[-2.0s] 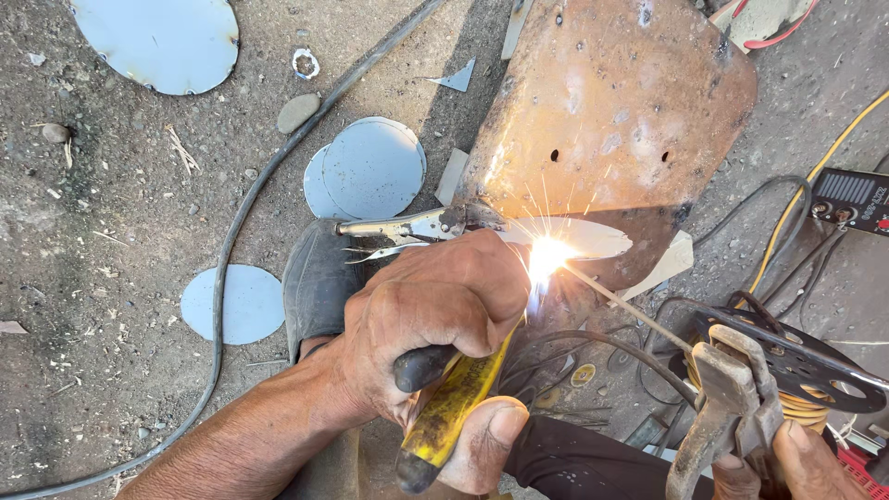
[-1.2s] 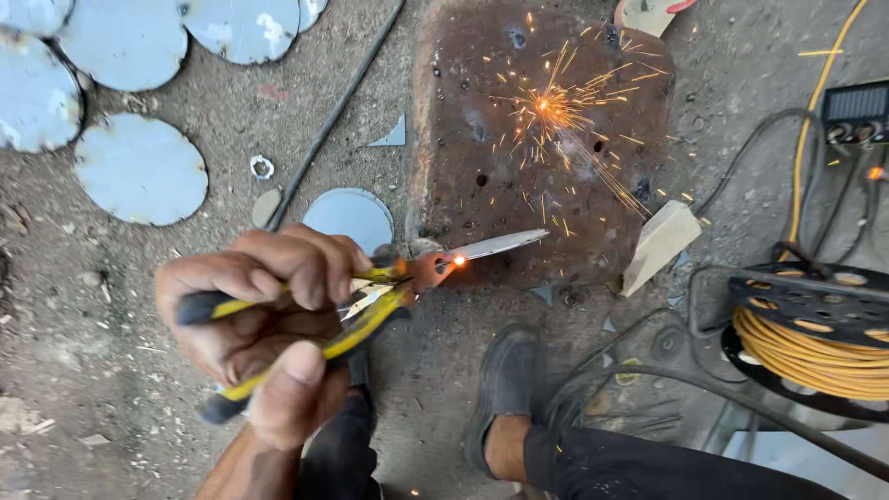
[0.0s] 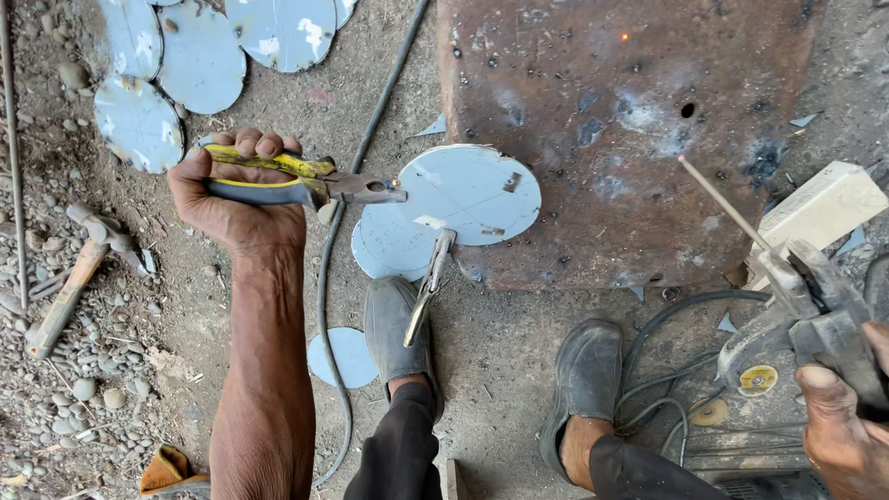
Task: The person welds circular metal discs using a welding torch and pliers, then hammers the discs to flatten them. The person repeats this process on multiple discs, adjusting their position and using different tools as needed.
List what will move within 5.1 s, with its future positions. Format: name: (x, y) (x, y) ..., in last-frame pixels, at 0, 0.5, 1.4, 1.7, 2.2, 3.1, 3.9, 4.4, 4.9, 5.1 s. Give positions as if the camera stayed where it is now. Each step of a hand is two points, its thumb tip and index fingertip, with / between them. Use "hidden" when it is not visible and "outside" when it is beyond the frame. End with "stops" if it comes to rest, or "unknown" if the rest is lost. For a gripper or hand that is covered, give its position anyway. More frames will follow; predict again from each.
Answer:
yellow and black handled pliers: (299, 182) (302, 181) (288, 225) (256, 234) (537, 321) (586, 297) (512, 334) (505, 320) (496, 318) (479, 282)
silver locking pliers: (431, 282) (422, 274) (418, 278) (404, 243) (404, 243) (402, 253) (422, 274) (416, 276) (419, 272) (412, 247)
pale blue stacked metal disc: (467, 194) (464, 194) (459, 197) (422, 125) (422, 125) (431, 144) (464, 180) (442, 184) (443, 184) (440, 161)
welding electrode holder with rod: (820, 326) (886, 173) outside outside stops
left hand: (194, 154)/(226, 140) (206, 176)/(227, 133) (201, 255)/(188, 197) (187, 287)/(109, 226) (585, 404)/(611, 367) (415, 298)/(384, 280) (432, 319)/(405, 293) (427, 321)/(402, 291) (429, 310)/(406, 285) (419, 282)/(387, 265)
right hand: (791, 359)/(805, 331) (833, 236)/(850, 206) (790, 85)/(817, 50) (749, 146)/(790, 102) (600, 317)/(519, 339) (596, 336)/(550, 293) (544, 354)/(463, 327) (528, 337)/(459, 335) (518, 320)/(467, 346) (499, 273)/(446, 301)

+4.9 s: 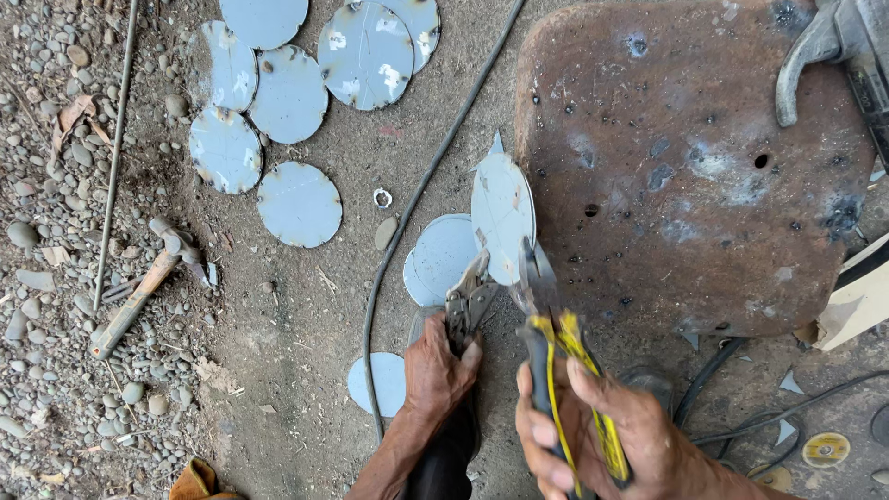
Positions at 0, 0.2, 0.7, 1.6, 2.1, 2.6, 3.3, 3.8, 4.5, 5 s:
yellow and black handled pliers: (556, 354) (538, 317) (540, 363) (382, 300) (328, 367) (353, 409) (533, 463) outside (541, 495) (552, 482)
silver locking pliers: (465, 303) (460, 278) (445, 296) (396, 306) (338, 263) (306, 238) (473, 237) (455, 247) (473, 252) (496, 245)
pale blue stacked metal disc: (503, 218) (500, 196) (514, 220) (467, 224) (476, 253) (501, 255) (622, 286) (622, 303) (634, 298) (647, 291)
welding electrode holder with rod: (856, 44) (856, 44) (856, 44) (856, 44) (856, 44) (856, 44) outside outside (888, 460) (888, 456)
left hand: (472, 342)/(451, 315) (465, 313)/(434, 294) (509, 434)/(504, 328) (362, 332)/(308, 302) (272, 440)/(266, 358) (368, 480)/(385, 350) outside/(536, 433) outside/(549, 488) outside/(541, 477) outside/(542, 476)
right hand: (579, 359)/(525, 381) (559, 309)/(504, 333) (562, 357)/(505, 377) (478, 402)/(455, 348) outside (856, 146)/outside outside outside outside outside

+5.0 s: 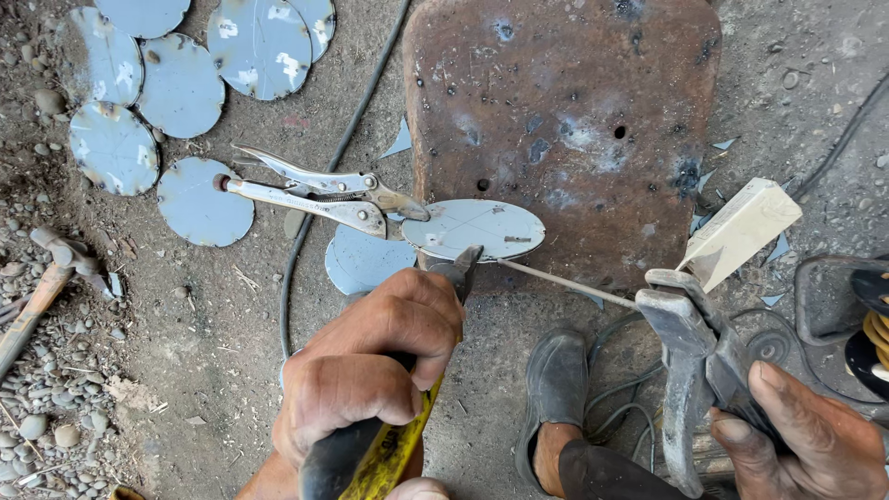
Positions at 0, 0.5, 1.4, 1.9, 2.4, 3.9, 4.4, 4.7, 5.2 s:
yellow and black handled pliers: (406, 403) (409, 403) (425, 362) (426, 360) (397, 407) (402, 442) (395, 440) stops
silver locking pliers: (331, 196) (334, 193) (344, 183) (342, 185) (326, 187) stops
welding electrode holder with rod: (706, 358) (705, 358) (820, 161) outside (817, 115) (676, 333) (748, 350) (701, 358) (661, 336)
left hand: (443, 489)/(406, 404) (436, 496)/(405, 411) (427, 448)/(383, 408) (418, 440)/(387, 403) (433, 490)/(394, 418) (453, 469)/(428, 412) (460, 480)/(417, 406) (446, 463)/(416, 405) (471, 453)/(425, 399)
right hand: (732, 425)/(760, 371) (725, 421)/(755, 367) (797, 230)/(861, 182) (834, 196)/outside (806, 193)/(816, 167) (743, 391)/(769, 342) (763, 395)/(782, 350) (764, 399)/(781, 358) (725, 386)/(754, 343)

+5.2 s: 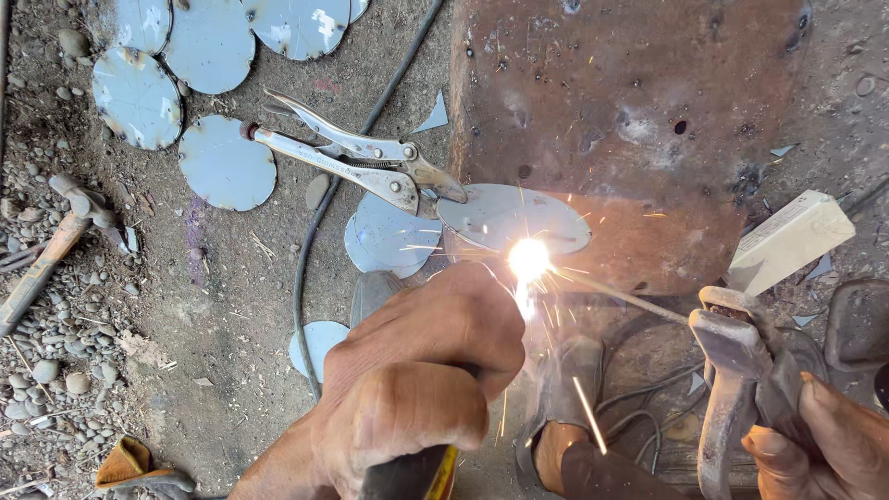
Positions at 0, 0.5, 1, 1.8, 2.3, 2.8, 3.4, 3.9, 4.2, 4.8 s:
yellow and black handled pliers: (431, 456) (433, 420) (431, 421) (456, 351) (397, 394) (320, 319) (313, 370) (254, 336) (280, 296) (308, 298)
silver locking pliers: (361, 161) (363, 158) (366, 159) (361, 166) (374, 193) (390, 190) (388, 200) (388, 200) (388, 200) (386, 216)
pale blue stacked metal disc: (513, 219) (508, 220) (508, 221) (501, 227) (494, 240) (485, 225) (488, 245) (488, 245) (488, 245) (461, 258)
welding electrode holder with rod: (750, 372) (803, 382) (739, 379) (848, 251) (817, 175) (780, 187) (767, 215) (823, 185) (860, 164) outside
left hand: (520, 478)/(471, 413) outside/(442, 425) outside/(443, 413) (492, 462)/(411, 449) (373, 499)/(330, 467) (242, 416)/(206, 311) (225, 470)/(197, 362) (178, 374)/(187, 335) (229, 298)/(223, 299) (359, 222)/(360, 190)
right hand: (756, 409)/(797, 369) (770, 429)/(811, 391) (750, 429)/(785, 389) (824, 315)/outside (768, 249)/(809, 216) (752, 268)/(797, 243) (750, 273)/(795, 251) unknown

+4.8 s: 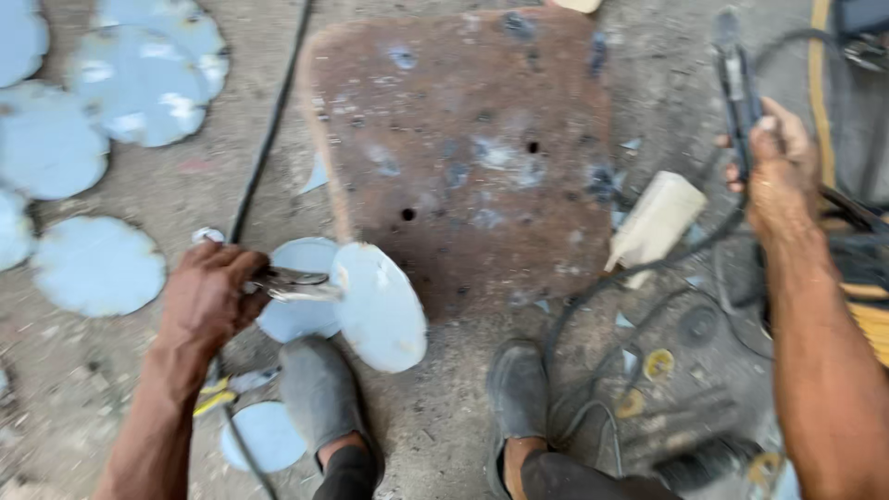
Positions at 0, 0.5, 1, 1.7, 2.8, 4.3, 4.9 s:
silver locking pliers: (289, 283) (238, 365) hidden outside hidden outside outside
pale blue stacked metal disc: (378, 306) (309, 258) hidden hidden hidden outside outside
welding electrode holder with rod: (736, 97) (687, 110) stops
left hand: (269, 292)/(262, 260) (251, 391)/(227, 386) outside outside outside outside outside
right hand: (752, 105)/(752, 83) (726, 205)/(764, 176) (707, 426)/(775, 384) (688, 469)/(734, 403) (700, 448)/(756, 393) outside unknown

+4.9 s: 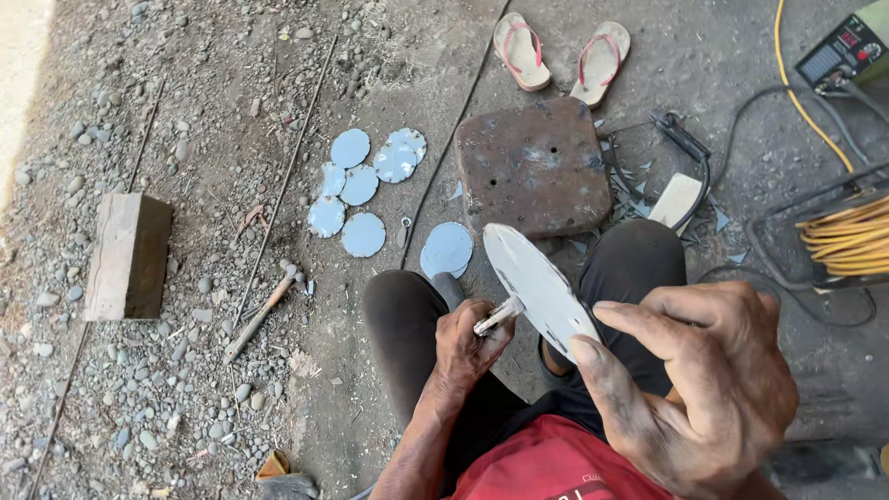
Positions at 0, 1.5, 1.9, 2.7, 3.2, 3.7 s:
silver locking pliers: (497, 317) (505, 317) (540, 265) (475, 289) (491, 290) (505, 276)
pale blue stacked metal disc: (540, 290) (550, 284) (596, 170) (482, 221) (508, 218) (516, 199)
left hand: (511, 317)/(490, 311) (521, 325)/(499, 321) (550, 304)/(527, 289) (506, 295)/(489, 281) (518, 305)/(504, 286) (525, 306)/(517, 289)
right hand: (575, 336)/(620, 304) (738, 354)/(761, 345) (698, 321)/(710, 340) (642, 293)/(655, 300) (642, 304)/(657, 306) (641, 302)/(655, 303)

